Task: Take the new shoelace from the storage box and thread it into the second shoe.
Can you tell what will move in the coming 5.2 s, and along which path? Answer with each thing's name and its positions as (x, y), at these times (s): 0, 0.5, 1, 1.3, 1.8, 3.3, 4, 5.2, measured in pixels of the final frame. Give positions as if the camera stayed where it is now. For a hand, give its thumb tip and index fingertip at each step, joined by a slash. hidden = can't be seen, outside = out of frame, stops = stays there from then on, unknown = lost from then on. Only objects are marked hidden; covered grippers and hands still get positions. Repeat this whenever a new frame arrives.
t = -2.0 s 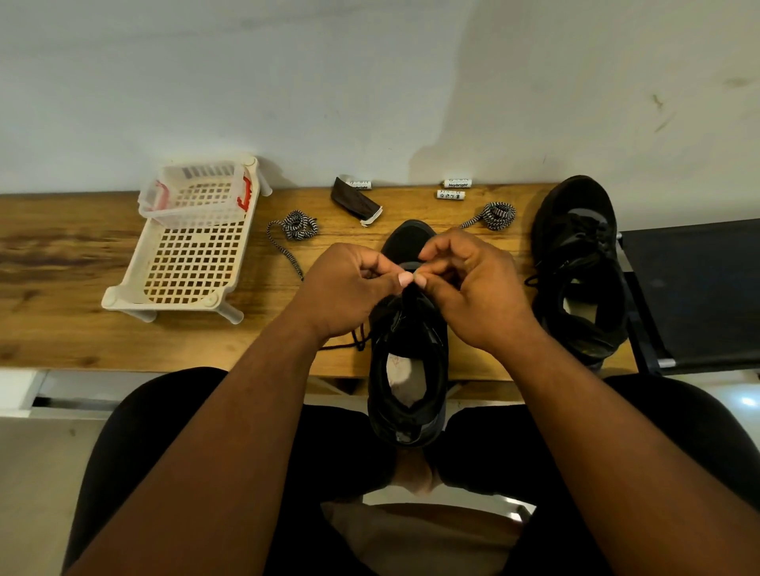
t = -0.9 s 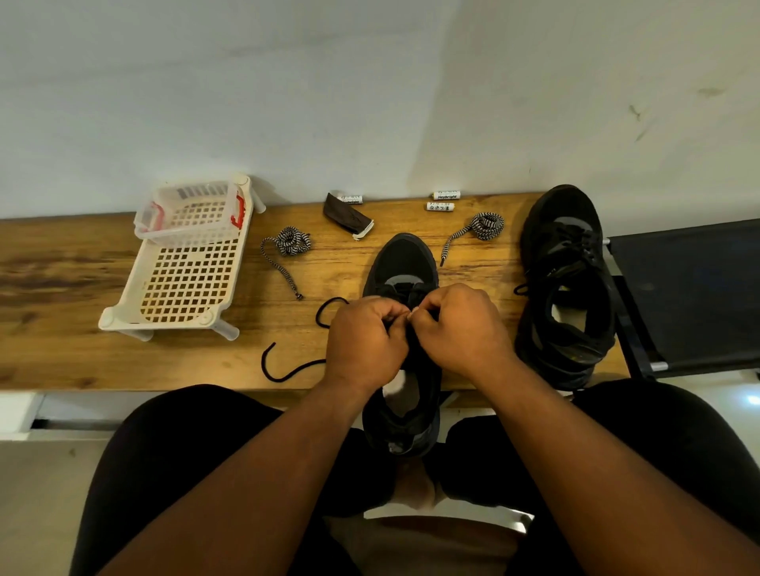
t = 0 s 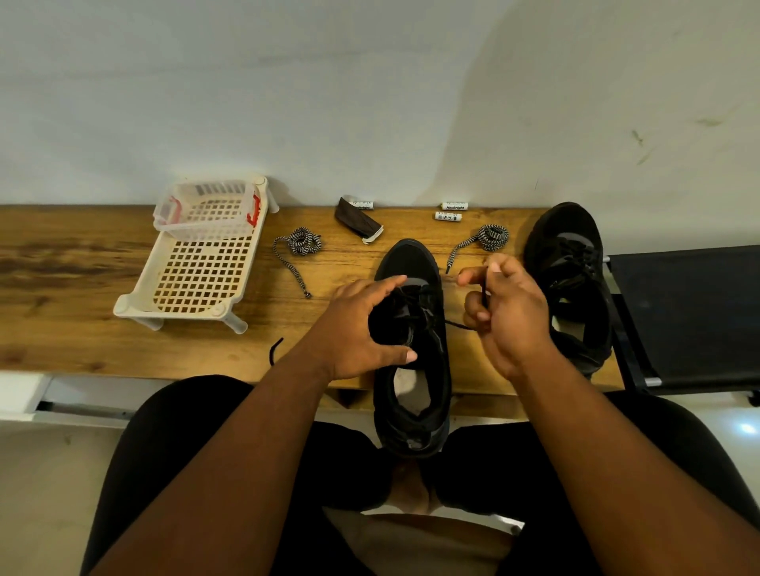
black shoelace: (430, 316) (427, 315) (425, 316) (430, 310) (424, 317) (411, 325) (403, 327) (395, 330)
left hand: (415, 355)/(404, 276) (416, 356)/(391, 270) (415, 355)/(389, 271) (413, 355)/(389, 272) (416, 291)/(420, 280) (389, 336)/(390, 347) (388, 326)/(397, 333) (386, 328)/(381, 341)
right hand: (488, 262)/(478, 272) (449, 283)/(454, 296) (431, 314)/(442, 326) (497, 244)/(502, 272) (457, 259)/(471, 197) (419, 324)/(417, 329) (415, 329)/(415, 335) (405, 347)/(456, 274)

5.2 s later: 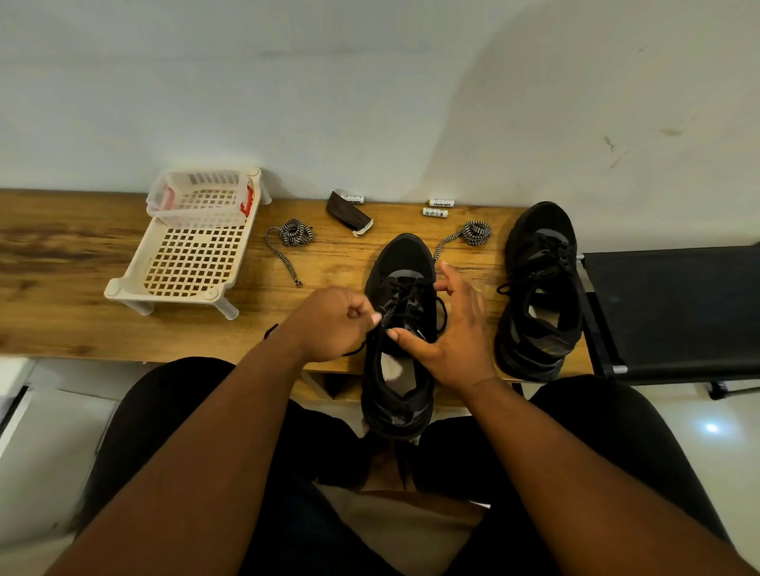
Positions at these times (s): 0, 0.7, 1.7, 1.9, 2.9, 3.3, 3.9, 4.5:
black shoelace: (384, 315) (377, 306) (393, 304) (397, 304) (411, 323) (417, 324) stops
left hand: (375, 313)/(370, 326) (348, 271)/(349, 293) (359, 288)/(342, 301) (389, 275)/(369, 265) (403, 322)/(408, 324) (411, 327)/(410, 334) (418, 323)/(414, 328) (409, 350)/(378, 258)
right hand: (393, 330)/(442, 262) (393, 330)/(444, 261) (429, 276)/(425, 280) (400, 304)/(395, 304) (415, 330)/(417, 331) (422, 325)/(426, 339) (430, 319)/(424, 323) (426, 323)/(436, 331)

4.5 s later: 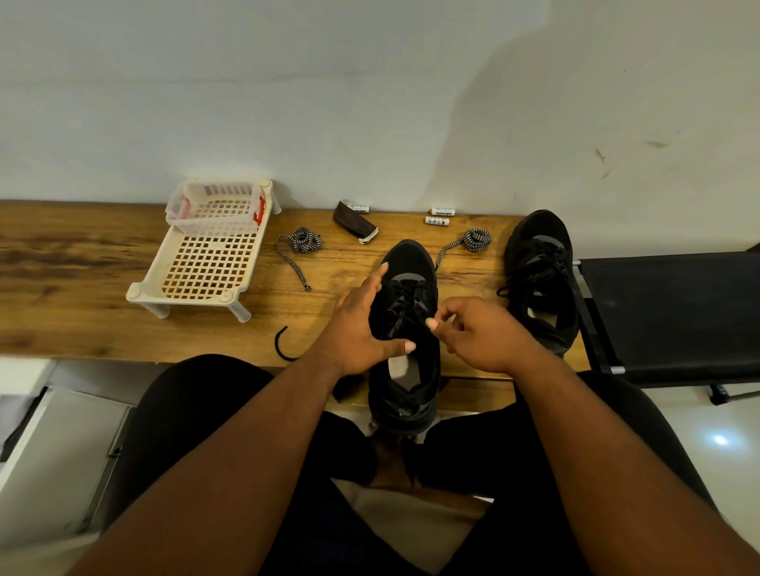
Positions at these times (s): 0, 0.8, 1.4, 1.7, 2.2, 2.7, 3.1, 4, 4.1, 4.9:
black shoelace: (422, 318) (437, 310) (411, 307) (397, 262) (419, 205) (428, 205) (422, 200) (423, 231) (425, 227) (408, 315)
left hand: (414, 348)/(384, 261) (416, 348)/(377, 291) (370, 224)/(390, 207) (406, 103)/(406, 113) outside (447, 27)/(469, 83) (413, 161)/(441, 140) (423, 218)/(438, 206) (421, 214)/(434, 206) (243, 294)/(240, 299)
right hand: (429, 322)/(439, 330) (477, 267)/(481, 280) (490, 177)/(484, 149) (506, 56)/(490, 68) outside (447, 112)/(438, 128) (462, 176)/(456, 182) (446, 205)/(437, 197) (444, 204)/(435, 196) (608, 292)/(611, 308)

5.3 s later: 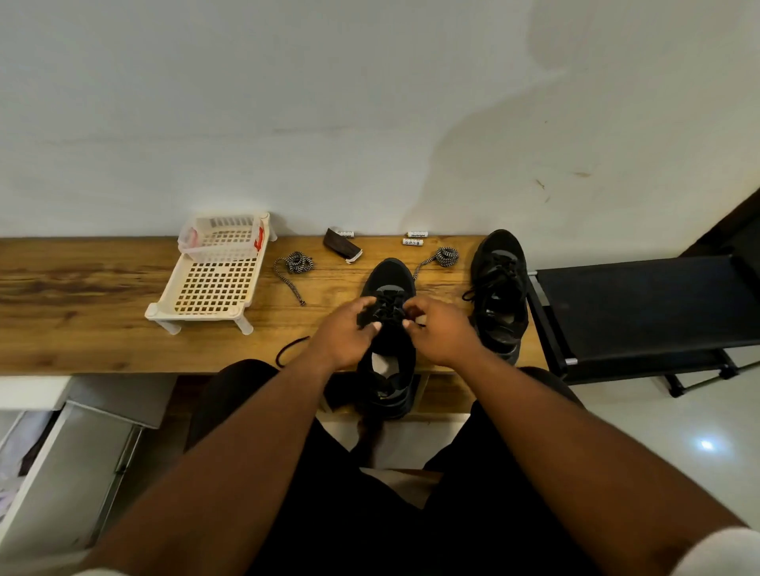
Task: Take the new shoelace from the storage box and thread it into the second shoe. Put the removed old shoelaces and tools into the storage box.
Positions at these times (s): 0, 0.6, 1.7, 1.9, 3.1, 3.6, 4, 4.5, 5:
black sneaker: (388, 338) (388, 338) (388, 338) (388, 338) (388, 338) (401, 329) (420, 319) (486, 280) (593, 302)
black sneaker: (499, 297) (499, 297) (499, 297) (499, 297) (499, 297) (499, 298) (475, 310) (544, 269) (645, 294)
left hand: (380, 327)/(377, 305) (347, 318)/(358, 333) (393, 312)/(371, 257) (393, 310)/(361, 255) (351, 314)/(352, 318) (399, 350)/(388, 326) (428, 336)/(402, 314) (507, 290)/(475, 261) (599, 309)/(590, 294)
right hand: (405, 323)/(402, 314) (434, 333)/(440, 345) (394, 305)/(385, 301) (390, 310)/(386, 300) (429, 312)/(435, 315) (512, 325)/(515, 313) (499, 332)/(486, 314) (589, 291)/(574, 254) (690, 323)/(669, 289)

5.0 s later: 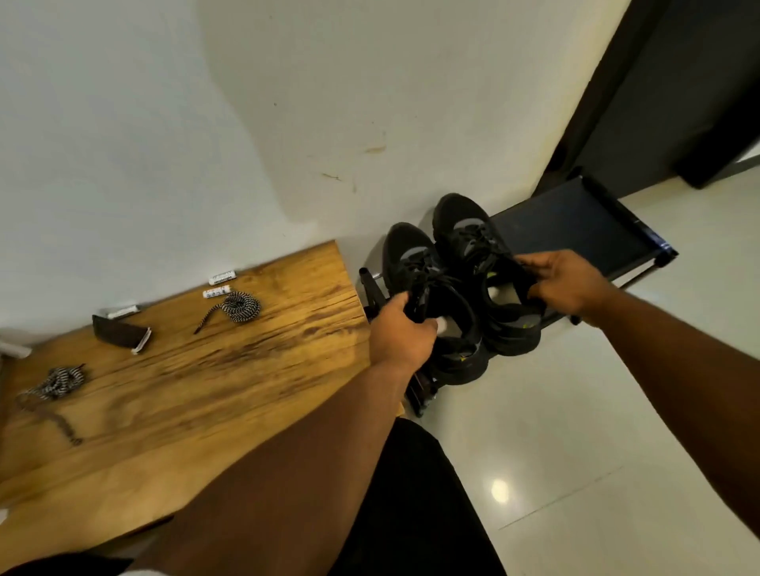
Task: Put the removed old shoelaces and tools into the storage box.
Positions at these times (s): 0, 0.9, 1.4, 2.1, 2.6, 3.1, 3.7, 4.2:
black sneaker: (436, 303) (406, 267) stops
black sneaker: (488, 274) (450, 248) stops
coiled black-and-white shoelace: (62, 382) (62, 382) (61, 383) (87, 371) outside outside outside outside
coiled black-and-white shoelace: (240, 308) (240, 308) (229, 314) (219, 330) outside outside outside outside
left hand: (438, 319)/(426, 300) (98, 359)/(107, 367) (1, 404)/(3, 391) (71, 370)/(67, 370) outside outside outside (82, 323)/(92, 309)
right hand: (535, 303)/(502, 271) (236, 292)/(246, 297) (224, 315)/(236, 302) (210, 334)/(211, 320) outside outside outside (136, 346)/(132, 344)

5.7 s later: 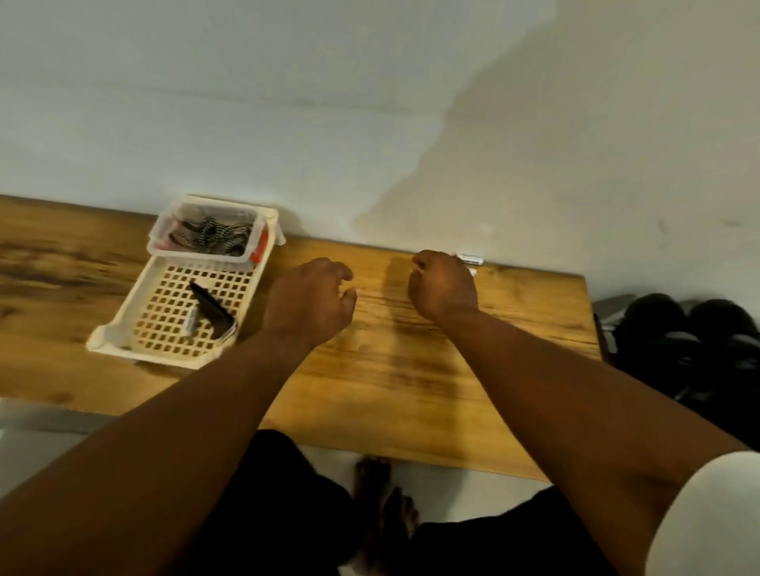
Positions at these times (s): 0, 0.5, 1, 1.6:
small white battery: (473, 271) (466, 281) (283, 261) hidden
small white battery: (470, 259) (476, 270) (307, 273) hidden
left hand: (366, 288)/(361, 274) (466, 284)/(457, 282) (267, 266)/(262, 286) (181, 327)/(150, 318)
right hand: (423, 274)/(419, 265) (483, 275)/(471, 273) (296, 285)/(296, 285) (187, 329)/(200, 325)

